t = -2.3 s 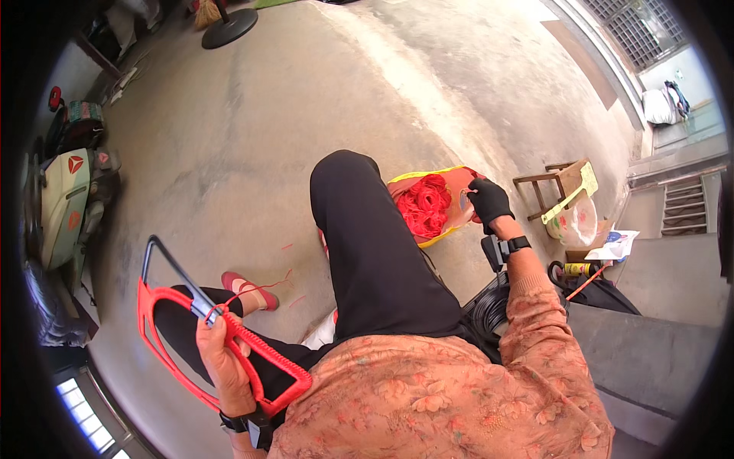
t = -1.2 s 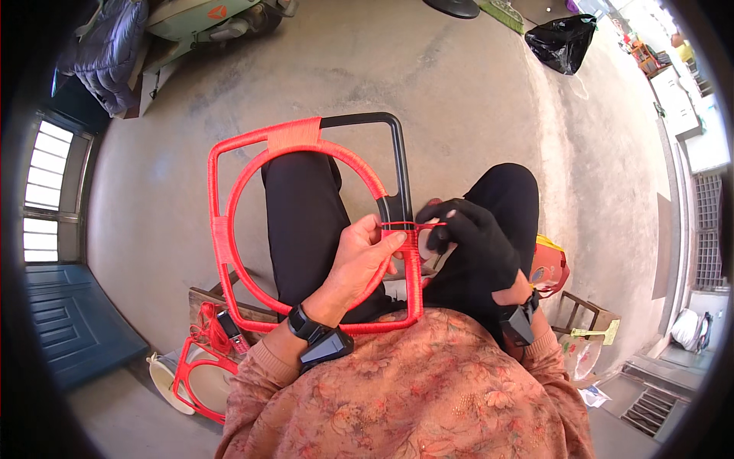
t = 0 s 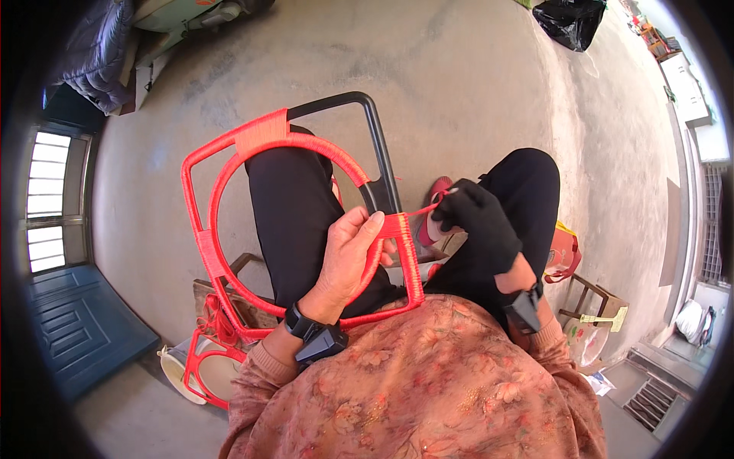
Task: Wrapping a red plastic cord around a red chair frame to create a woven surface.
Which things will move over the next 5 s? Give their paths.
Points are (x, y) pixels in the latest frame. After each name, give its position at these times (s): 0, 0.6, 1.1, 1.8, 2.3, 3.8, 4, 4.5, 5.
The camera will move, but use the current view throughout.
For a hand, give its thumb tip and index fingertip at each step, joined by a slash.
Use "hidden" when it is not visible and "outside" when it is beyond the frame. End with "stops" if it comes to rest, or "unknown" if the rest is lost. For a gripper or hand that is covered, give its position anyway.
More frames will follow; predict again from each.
strand of red plastic cord: (424, 210) (439, 238) (449, 233) (427, 200) (411, 204) (430, 190) (461, 189) (455, 207) (308, 232)
left hand: (377, 214)/(387, 220) (417, 230)/(413, 235) (417, 228)/(410, 235) (367, 200)/(379, 198) (370, 214)/(365, 201) (355, 202)/(349, 185) (361, 199)/(369, 201) (372, 216)/(373, 224) (338, 200)/(359, 199)
right hand: (450, 191)/(440, 203) (463, 253)/(469, 273) (471, 252)/(474, 260) (419, 179)/(408, 184) (394, 215)/(385, 194) (460, 197)/(456, 189) (526, 166)/(522, 166) (498, 171)/(492, 174) (373, 232)/(366, 224)

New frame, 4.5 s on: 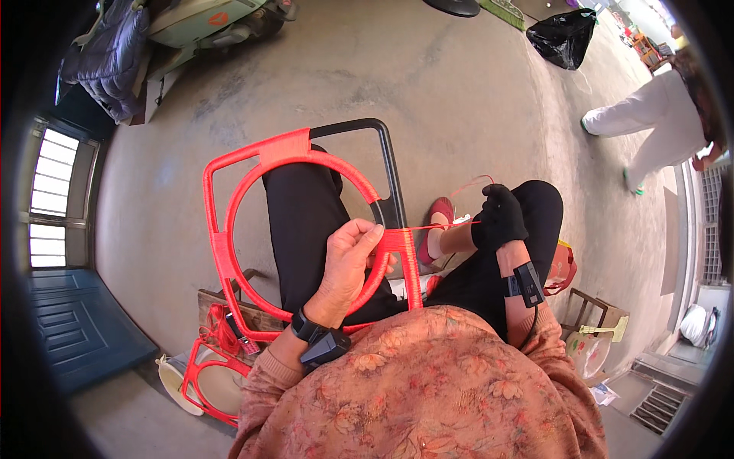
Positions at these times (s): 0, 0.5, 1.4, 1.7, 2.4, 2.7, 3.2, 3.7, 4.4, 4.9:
strand of red plastic cord: (453, 224) (319, 239) (351, 218) (449, 223) (430, 189) (419, 202) (393, 217) (433, 207) (428, 201) (376, 224)
left hand: (377, 227)/(378, 235) (346, 212)/(365, 212) (343, 218)/(365, 228) (375, 219)/(386, 214) (371, 220)/(382, 229) (371, 220)/(391, 222) (372, 222)/(374, 224) (368, 213)/(377, 217) (379, 225)/(382, 231) (375, 228)/(360, 222)
right hand: (492, 189)/(487, 192) (378, 241)/(372, 234) (383, 233)/(376, 214) (479, 213)/(465, 220) (460, 200)/(459, 194) (400, 221)/(399, 218) (386, 227)/(376, 209) (452, 199)/(444, 201) (432, 193)/(426, 194) (391, 223)/(388, 216)

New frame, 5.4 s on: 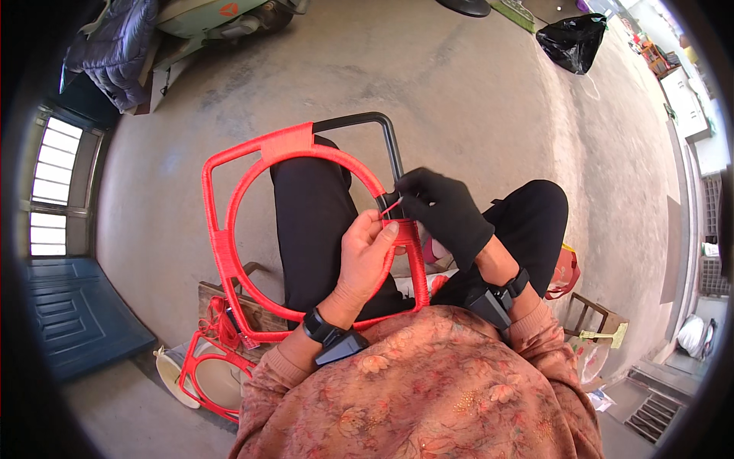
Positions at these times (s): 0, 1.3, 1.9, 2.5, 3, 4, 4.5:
bundle of red plastic cord: (220, 319) (220, 319) (220, 319) (220, 319) (220, 319) (220, 319) (213, 334)
strand of red plastic cord: (391, 208) (399, 204) (422, 216) (414, 218) (412, 230) hidden hidden
left hand: (393, 224)/(397, 214) (392, 219)/(406, 212) (400, 222)/(402, 217) (383, 214)/(394, 222) (387, 229)/(392, 239) (405, 220)/(399, 216) (198, 297)/(200, 289)
right hand: (405, 204)/(403, 195) (424, 213)/(421, 208) (444, 220)/(440, 221) (418, 208)/(416, 213) (415, 227)/(416, 231) (404, 267)/(400, 263) (424, 259)/(417, 256)

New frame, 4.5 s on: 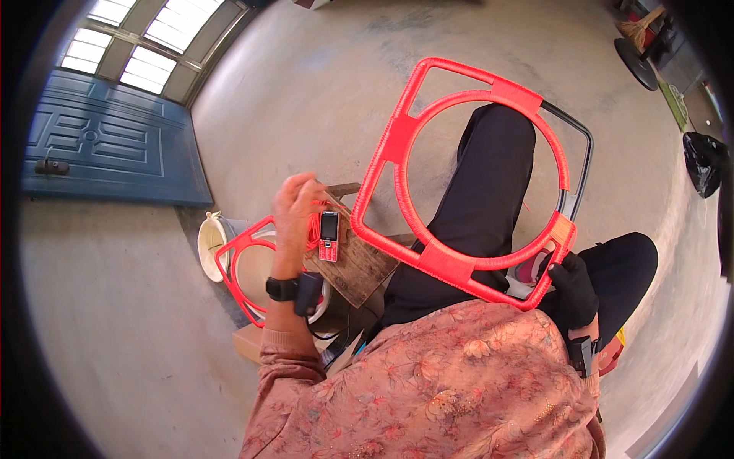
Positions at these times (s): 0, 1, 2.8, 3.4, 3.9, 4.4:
red and black chair frame: (476, 181) (474, 182) (496, 183) (512, 184) (486, 183) (496, 183)
bundle of red plastic cord: (312, 227) (253, 206) (640, 296) (581, 244) (596, 279) (594, 279)
left hand: (316, 184)/(320, 179) (240, 202)/(241, 199) (534, 166)/(550, 193) (575, 215)/(582, 212) (545, 213)/(543, 208) (558, 217)/(550, 219)
right hand: (549, 269)/(542, 264) (549, 267)/(543, 266) (645, 306)/(648, 284) (555, 245)/(559, 225) (596, 254)/(594, 246) (594, 252)/(589, 247)

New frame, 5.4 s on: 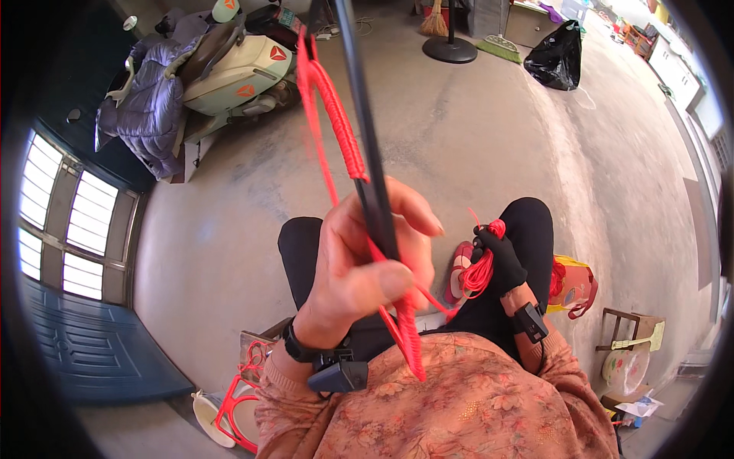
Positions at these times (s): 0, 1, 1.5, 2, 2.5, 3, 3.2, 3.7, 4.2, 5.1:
red and black chair frame: (356, 184) (362, 259) (364, 259) (365, 260) (361, 262) (364, 260) (366, 262) (343, 265) (378, 204) (327, 277)
bundle of red plastic cord: (482, 264) (365, 285) (363, 295) (369, 286) (382, 301) (358, 292) (365, 295) (447, 292) (495, 285) (449, 281)
left hand: (401, 282)/(424, 222) (330, 292)/(346, 277) (337, 295)/(348, 281) (339, 294)/(349, 281) (335, 294)/(351, 281) (325, 291)/(330, 303) (321, 297)/(326, 306) (329, 298)/(354, 289) (443, 246)/(441, 237) (388, 258)/(395, 255)
right hand: (482, 230)/(479, 232) (366, 290)/(349, 270) (371, 294)/(350, 277) (368, 289)/(354, 269) (379, 304)/(368, 290) (351, 297)/(347, 283) (358, 301)/(351, 285) (434, 268)/(425, 273) (477, 267)/(471, 269) (421, 265)/(421, 269)

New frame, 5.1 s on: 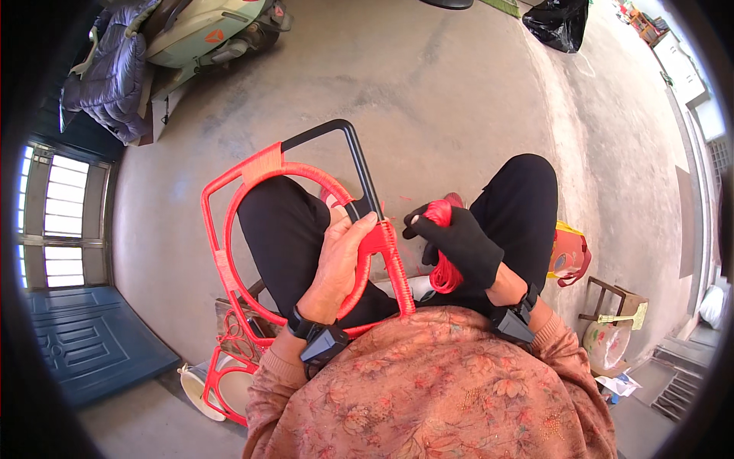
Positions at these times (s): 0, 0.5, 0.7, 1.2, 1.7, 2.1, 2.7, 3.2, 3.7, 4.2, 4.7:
bundle of red plastic cord: (444, 246) (452, 247) (446, 242) (450, 240) (569, 234) (590, 262) (530, 251) (388, 226) (456, 251) (530, 258) (539, 231)
left hand: (372, 217)/(380, 212) (380, 223)/(384, 216) (396, 236)/(403, 231) (393, 225)/(399, 227) (368, 216)/(372, 216) (353, 214)/(363, 207) (367, 229)/(373, 216) (379, 244)/(350, 221) (371, 220)/(380, 213) (383, 220)/(392, 211) (385, 219)/(393, 212)
right hand: (412, 226)/(410, 229) (426, 239)/(427, 242) (426, 216)/(423, 227) (442, 206)/(437, 221) (594, 199)/(581, 193) (616, 254)/(600, 244) (393, 241)/(382, 209) (386, 232)/(381, 200) (440, 240)/(440, 235) (533, 236)/(527, 232) (544, 219)/(539, 202)

